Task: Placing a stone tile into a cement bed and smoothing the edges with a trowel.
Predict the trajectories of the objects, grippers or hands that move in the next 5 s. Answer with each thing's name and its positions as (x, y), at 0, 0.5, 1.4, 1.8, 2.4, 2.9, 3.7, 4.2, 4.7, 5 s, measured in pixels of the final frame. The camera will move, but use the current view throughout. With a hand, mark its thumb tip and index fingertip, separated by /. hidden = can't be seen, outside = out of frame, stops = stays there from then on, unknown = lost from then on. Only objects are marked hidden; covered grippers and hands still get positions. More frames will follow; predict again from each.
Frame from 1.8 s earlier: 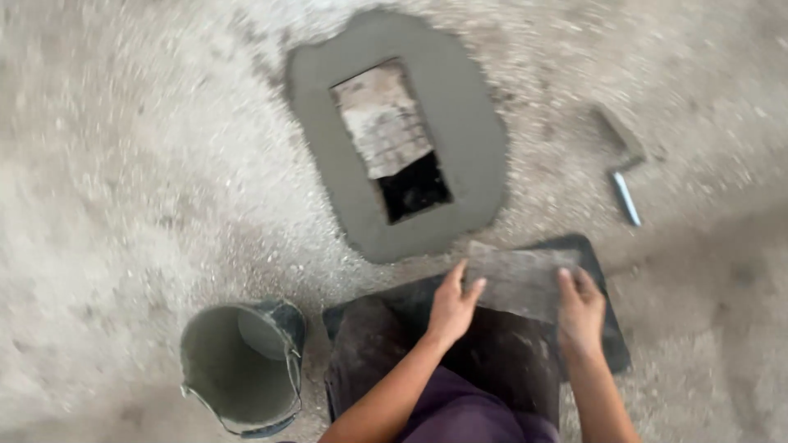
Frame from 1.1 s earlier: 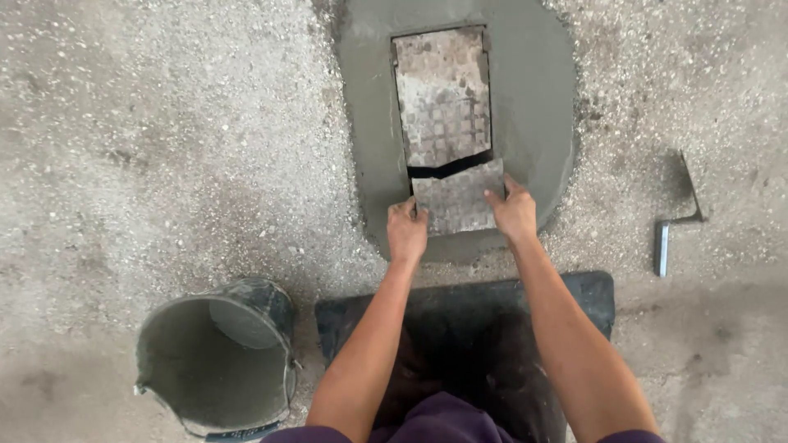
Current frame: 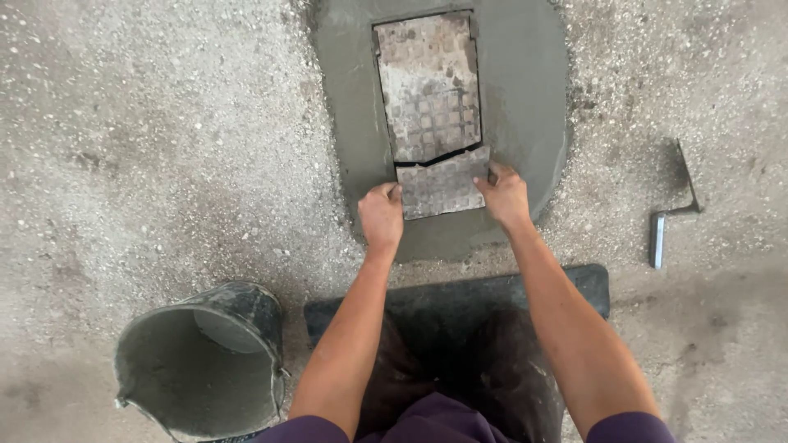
left hand: (400, 189)/(403, 188) (399, 189)/(402, 187) (399, 193)/(402, 190) (400, 201)/(401, 191) (403, 200)/(403, 189) (402, 200)/(403, 189) (435, 213)/(435, 187) (418, 220)/(429, 196) (418, 220)/(424, 190) (409, 206)/(414, 178)
right hand: (478, 179)/(491, 165) (477, 180)/(491, 166) (469, 181)/(492, 162) (470, 185)/(490, 166) (467, 184)/(490, 166) (464, 184)/(487, 165) (486, 245)/(495, 228) (460, 201)/(463, 195) (455, 202)/(462, 197) (467, 198)/(470, 197)

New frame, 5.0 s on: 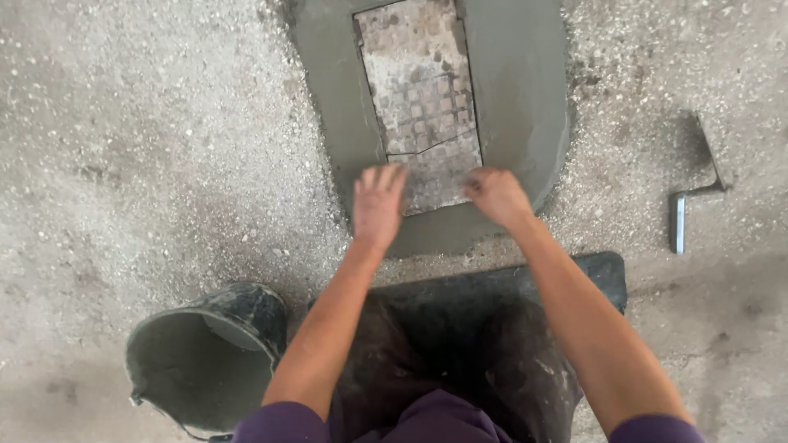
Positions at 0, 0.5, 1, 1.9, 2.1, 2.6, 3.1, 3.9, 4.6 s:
small broken grid-patterned tile piece: (436, 175) (436, 176) (436, 174) (435, 182) (435, 186) (432, 186) (450, 168) (444, 176) (416, 180)
metal-handled trowel: (703, 187) (703, 187) (703, 187) (703, 187) (703, 187) (703, 187) (703, 187) (710, 195) (463, 201)
left hand: (402, 204)/(406, 175) (419, 211)/(417, 176) (422, 209)/(419, 169) (432, 150)/(435, 131) (436, 147)/(436, 141) (443, 153)/(440, 149) (440, 159)/(425, 140) (441, 210)/(433, 210) (424, 186)/(414, 177)
right hand: (463, 193)/(467, 191) (454, 199)/(460, 192) (455, 199)/(459, 196) (442, 170)/(444, 170) (448, 144)/(442, 152) (452, 142)/(446, 150) (620, 205)/(621, 200) (658, 246)/(666, 247) (470, 207)/(467, 224)

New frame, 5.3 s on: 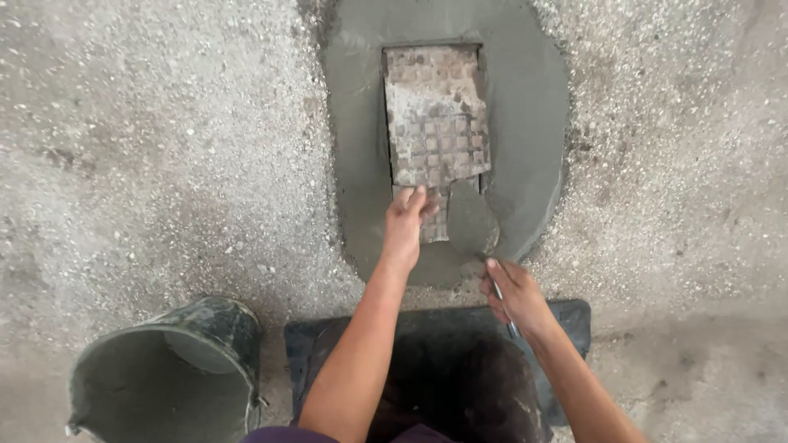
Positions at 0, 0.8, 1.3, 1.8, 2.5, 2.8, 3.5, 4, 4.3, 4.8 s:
large stained grid-patterned tile piece: (437, 116) (446, 64) (444, 46) (433, 46) (432, 49) (433, 46) (446, 74) (434, 113) stops
metal-handled trowel: (481, 247) (559, 54) hidden hidden hidden hidden (536, 87) (520, 207) (631, 300) (558, 310)
left hand: (424, 189)/(418, 188) (443, 103)/(441, 86) (464, 196)/(442, 187) (465, 191)/(444, 183) (463, 192)/(441, 185) (461, 193)/(442, 184) (420, 133)/(415, 135) (365, 202)/(346, 190) (419, 236)/(406, 214) (430, 236)/(451, 214)
right hand: (490, 259)/(479, 277) (508, 78)/(514, 55) (510, 44)/(516, 48) (505, 44)/(511, 50) (509, 56)/(497, 50) (513, 42)/(508, 40) (501, 93)/(512, 94) (503, 223)/(513, 222) (583, 317)/(575, 315) (520, 331)/(513, 322)

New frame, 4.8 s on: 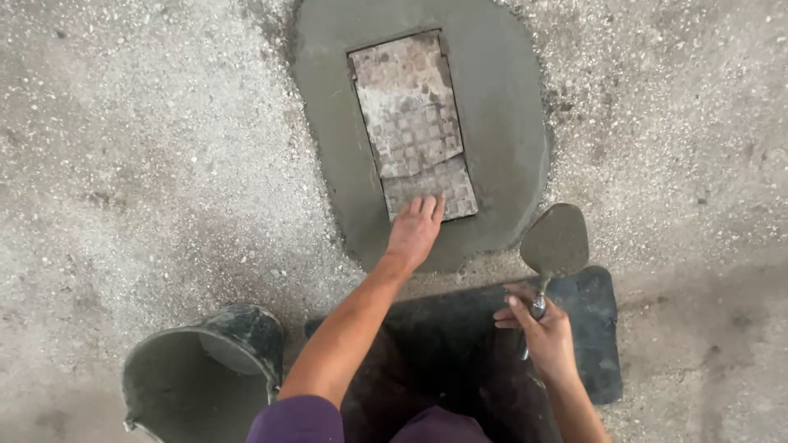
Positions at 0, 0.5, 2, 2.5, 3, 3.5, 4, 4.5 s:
metal-handled trowel: (547, 271) (526, 250) (505, 206) (501, 200) (504, 207) (502, 209) (499, 204) (606, 270)
left hand: (424, 221)/(440, 197) (434, 218)/(447, 199) (399, 232)/(397, 223) (402, 229)/(399, 219) (401, 231)/(398, 221) (403, 230)/(389, 223) (405, 232)/(389, 226) (402, 218)/(385, 202)
right hand: (513, 298)/(508, 291) (492, 272)/(492, 263) (457, 211)/(468, 199) (456, 215)/(470, 201) (457, 220)/(473, 205) (459, 220)/(472, 204) (453, 216)/(468, 201) (551, 301)/(547, 292)

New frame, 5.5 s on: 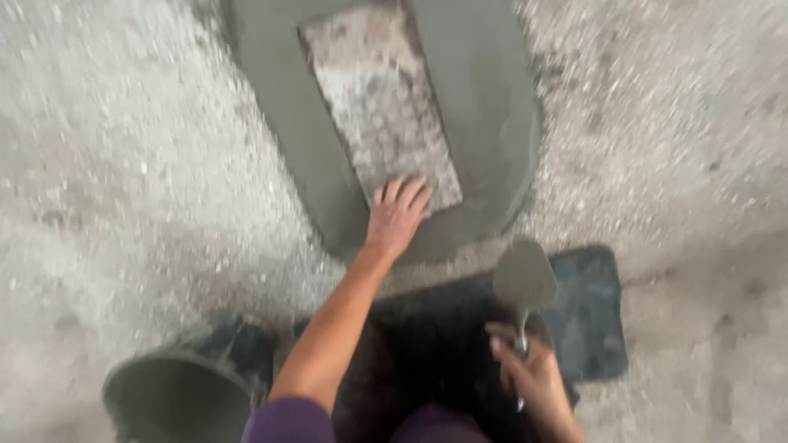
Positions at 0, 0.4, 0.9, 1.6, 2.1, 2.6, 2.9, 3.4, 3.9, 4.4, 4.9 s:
metal-handled trowel: (523, 303) (522, 290) (518, 234) (459, 237) (495, 251) (516, 218) (462, 145) (511, 211) (512, 220) (552, 228) (469, 270)
left hand: (426, 215)/(429, 190) (426, 216)/(429, 183) (386, 223)/(376, 177) (386, 227)/(375, 173) (405, 208)/(387, 160) (427, 188)/(406, 143) (421, 188)/(402, 146) (421, 185)/(403, 141) (423, 179)/(402, 130) (408, 189)/(386, 142) (232, 196)/(188, 205)
right hand: (496, 343)/(488, 329) (515, 319)/(492, 323) (474, 245)/(459, 241) (425, 223)/(421, 214) (456, 247)/(453, 246) (473, 211)/(464, 201) (432, 138)/(431, 123) (465, 211)/(473, 198) (472, 223)/(456, 214) (524, 249)/(503, 262) (482, 284)/(473, 303)

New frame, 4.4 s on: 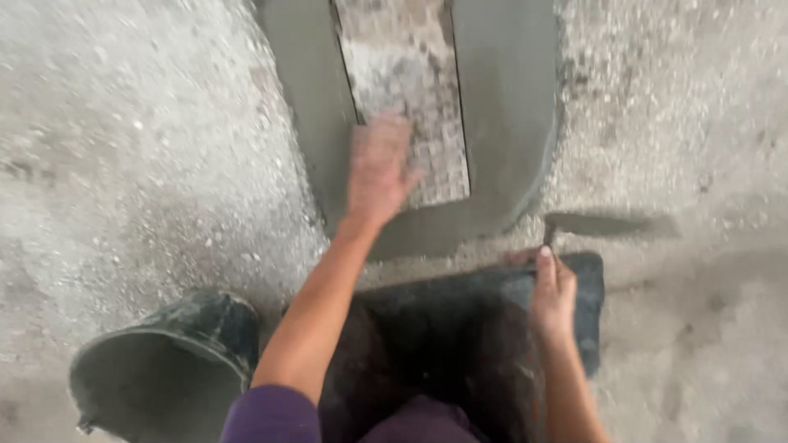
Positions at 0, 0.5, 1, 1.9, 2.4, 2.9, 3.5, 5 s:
metal-handled trowel: (569, 226) (476, 261) (469, 261) (683, 327) (648, 388) (650, 351) (411, 283) (482, 270)
left hand: (422, 174)/(408, 123) (235, 165)/(184, 170) (234, 165)/(182, 170) (230, 171)/(193, 180) (231, 163)/(199, 182) (229, 172)/(181, 178) stops
right hand: (540, 245)/(515, 255) (489, 275)/(478, 294) (481, 271)/(470, 288) (646, 308)/(638, 330) (617, 356)/(600, 369) (587, 346)/(576, 363) (415, 298)/(420, 322) (488, 287)/(485, 307)

